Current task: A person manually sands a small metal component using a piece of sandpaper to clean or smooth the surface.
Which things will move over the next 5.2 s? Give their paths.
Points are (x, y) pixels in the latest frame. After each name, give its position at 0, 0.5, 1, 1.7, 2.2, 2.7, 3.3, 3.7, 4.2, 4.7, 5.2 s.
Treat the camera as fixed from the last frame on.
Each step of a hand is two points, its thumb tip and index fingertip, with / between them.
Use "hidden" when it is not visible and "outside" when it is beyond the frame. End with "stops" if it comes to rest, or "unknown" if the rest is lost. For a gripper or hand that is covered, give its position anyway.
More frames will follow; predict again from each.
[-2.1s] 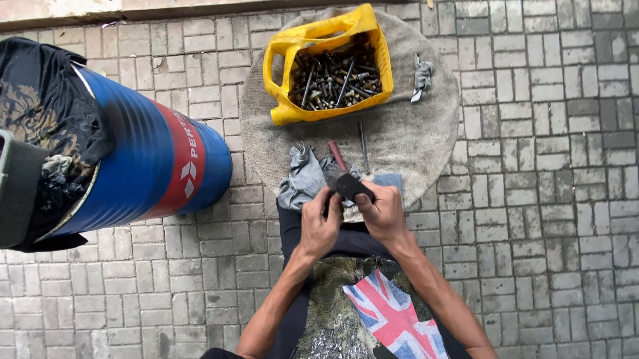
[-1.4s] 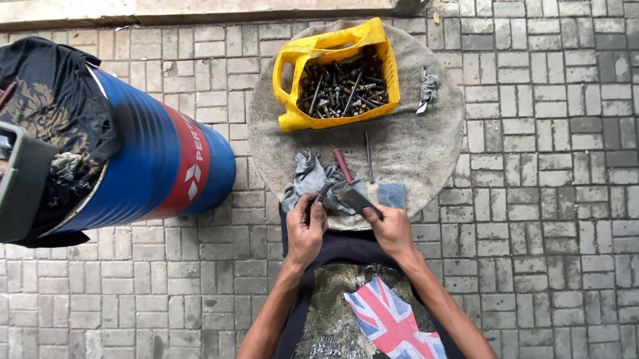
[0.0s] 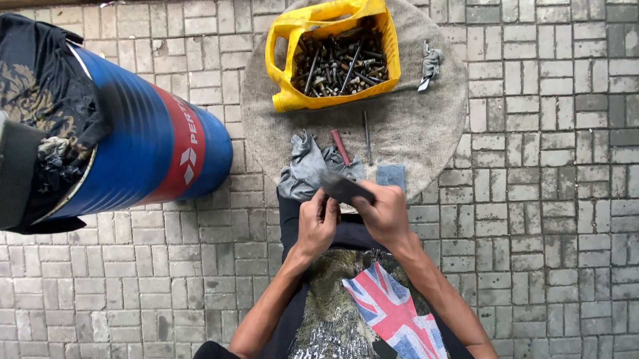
dark wire brush: (346, 189) (352, 190) (342, 197) (348, 198) (350, 193) (349, 190) (351, 194) (359, 199) (374, 188) (373, 193) (364, 181)
small metal bolt: (324, 203) (325, 201) (322, 209) (319, 198) (318, 195) (322, 198) (323, 202) (331, 202) (336, 184) (334, 189) (320, 176)
left hand: (334, 195)/(344, 194) (336, 195)/(341, 195) (330, 203)/(338, 205) (324, 195)/(333, 200) (322, 195)/(331, 197) (332, 196)/(340, 203) (330, 199)/(339, 209) (331, 201)/(338, 209) (328, 191)/(339, 200) (326, 195)/(336, 201) (314, 187)/(326, 195)
right hand: (346, 194)/(363, 210) (351, 195)/(365, 211) (345, 194)/(357, 219) (350, 194)/(362, 217) (349, 196)/(364, 212) (351, 196)/(357, 211) (350, 194)/(361, 211) (360, 203)/(369, 221) (383, 188)/(375, 214) (378, 191)/(375, 220) (370, 186)/(375, 212)

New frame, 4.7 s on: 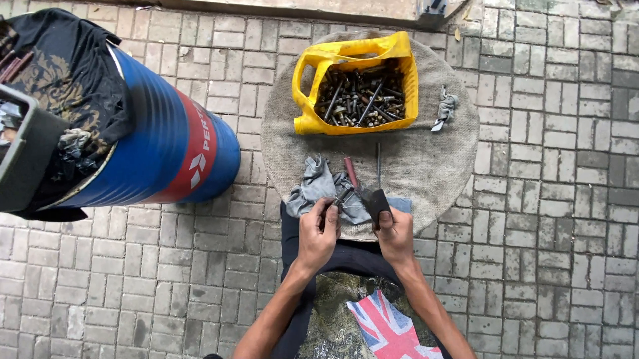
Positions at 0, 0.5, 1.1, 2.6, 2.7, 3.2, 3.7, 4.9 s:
dark wire brush: (376, 205) (368, 192) (365, 200) (354, 198) (357, 201) (354, 197) (345, 188) (357, 191)
small metal bolt: (340, 198) (327, 184) (330, 194) (330, 201) (329, 196) (326, 195) (331, 203) (333, 195)
left hand: (332, 204)/(341, 211) (320, 195)/(331, 204) (326, 197)/(338, 206) (333, 202)/(343, 209) (324, 201)/(338, 208) (324, 199)/(337, 207) (337, 200)/(349, 209) (340, 198)/(346, 207)
right hand: (382, 205)/(376, 233) (373, 198)/(376, 225) (376, 202)/(380, 227) (361, 196)/(371, 216) (365, 202)/(382, 224) (364, 194)/(374, 215) (354, 191)/(365, 208) (362, 190)/(368, 211)

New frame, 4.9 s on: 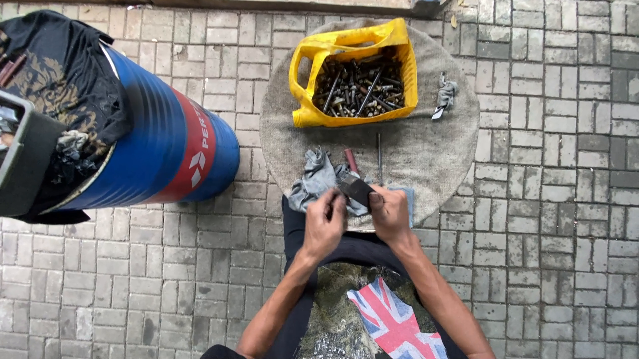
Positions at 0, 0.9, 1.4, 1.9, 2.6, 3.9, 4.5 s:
dark wire brush: (359, 191) (380, 191) (380, 190) (377, 198) (388, 195) (362, 201) (362, 200)
left hand: (343, 198)/(348, 207) (337, 191)/(347, 202) (336, 194)/(346, 206) (331, 200)/(342, 213) (333, 200)/(341, 210) (343, 204)/(350, 213) (318, 199)/(330, 206)
right hand: (364, 190)/(370, 211) (393, 188)/(383, 221) (388, 188)/(385, 218) (387, 200)/(387, 226) (407, 191)/(387, 223) (373, 200)/(375, 219) (372, 204)/(382, 226)

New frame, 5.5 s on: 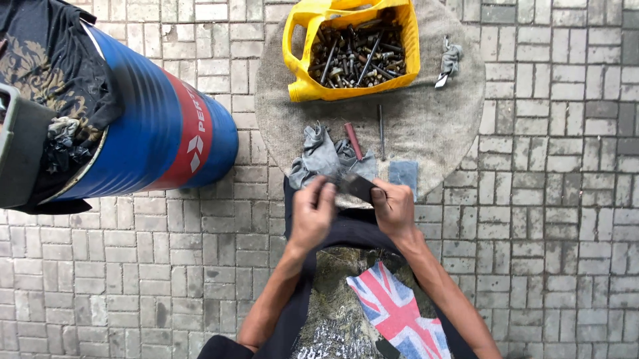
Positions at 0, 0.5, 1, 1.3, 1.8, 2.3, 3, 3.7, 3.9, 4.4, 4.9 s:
dark wire brush: (360, 188) (356, 184) (354, 182) (376, 179) (369, 176) (364, 179) (368, 184) (358, 186) (365, 183) (369, 185) (361, 185)
small metal bolt: (329, 182) (333, 186) (333, 187) (338, 177) (338, 180) (341, 182) (335, 183) (337, 193) (333, 178) (346, 179) (330, 177)
left hand: (336, 185)/(341, 186) (343, 188)/(349, 194) (346, 188)/(350, 194) (335, 185)/(343, 188) (337, 190)/(344, 191) (337, 188)/(345, 197) (334, 191)/(340, 195) (347, 191)/(357, 193) (332, 185)/(343, 188) (344, 186)/(350, 193) (330, 182)/(340, 183)
right hand: (373, 187)/(379, 206) (367, 181)/(372, 200) (363, 178)/(368, 199) (390, 179)/(385, 207) (380, 179)/(383, 203) (377, 176)/(375, 204) (375, 185)/(377, 206) (366, 186)/(372, 203) (375, 190)/(381, 208) (380, 185)/(380, 211) (375, 177)/(373, 208)

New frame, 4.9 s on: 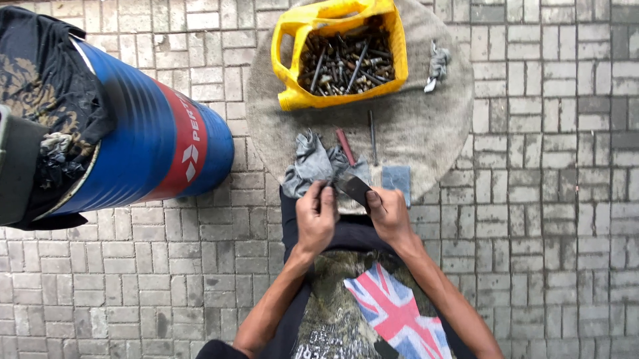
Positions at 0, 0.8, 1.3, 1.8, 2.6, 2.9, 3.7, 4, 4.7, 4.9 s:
dark wire brush: (358, 191) (376, 191) (364, 192) (368, 195) (363, 190) (373, 200) (354, 183) (375, 192) (403, 165) (406, 167)
small metal bolt: (326, 184) (339, 184) (335, 187) (331, 187) (342, 200) (346, 196) (334, 193) (327, 182) (353, 195) (355, 199)
left hand: (326, 190)/(337, 190) (337, 189)/(343, 191) (329, 198)/(334, 198) (331, 194)/(339, 194) (350, 199)/(355, 200) (345, 198)/(351, 201) (335, 194)/(347, 198) (324, 184)/(336, 186) (345, 209)/(358, 211) (350, 211)/(362, 218)
right hand: (372, 184)/(371, 215) (384, 192)/(383, 219) (375, 195)/(380, 217) (378, 200)/(379, 224) (379, 193)/(376, 214) (385, 199)/(379, 228) (362, 183)/(360, 211) (386, 191)/(376, 216) (358, 183)/(358, 172) (361, 185)/(356, 178)

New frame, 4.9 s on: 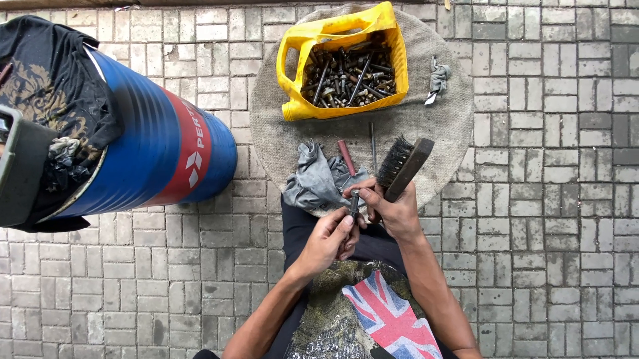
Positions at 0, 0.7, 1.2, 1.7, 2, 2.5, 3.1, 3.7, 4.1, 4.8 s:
dark wire brush: (403, 173) (358, 202) (348, 203) (353, 203) (358, 201) (391, 179) (396, 166) (358, 199) (366, 209) (354, 200)
small metal bolt: (353, 203) (333, 197) (325, 203) (331, 204) (335, 200) (347, 188) (353, 198) (333, 194) (338, 202) (328, 203)
left hand: (348, 215)/(360, 222) (332, 201)/(343, 196) (329, 201)/(347, 207) (337, 206)/(350, 201) (328, 208)/(343, 216) (336, 196)/(343, 220) (345, 204)/(354, 225) (331, 204)/(346, 217) (345, 207)/(345, 196) (336, 208)/(348, 201)
right hand: (360, 189)/(354, 183) (358, 207)/(371, 216) (346, 206)/(362, 215) (353, 208)/(364, 217) (360, 204)/(374, 221) (398, 176)/(383, 207) (358, 189)/(380, 197) (362, 202)/(375, 217) (371, 212)/(376, 226) (354, 203)/(371, 212)

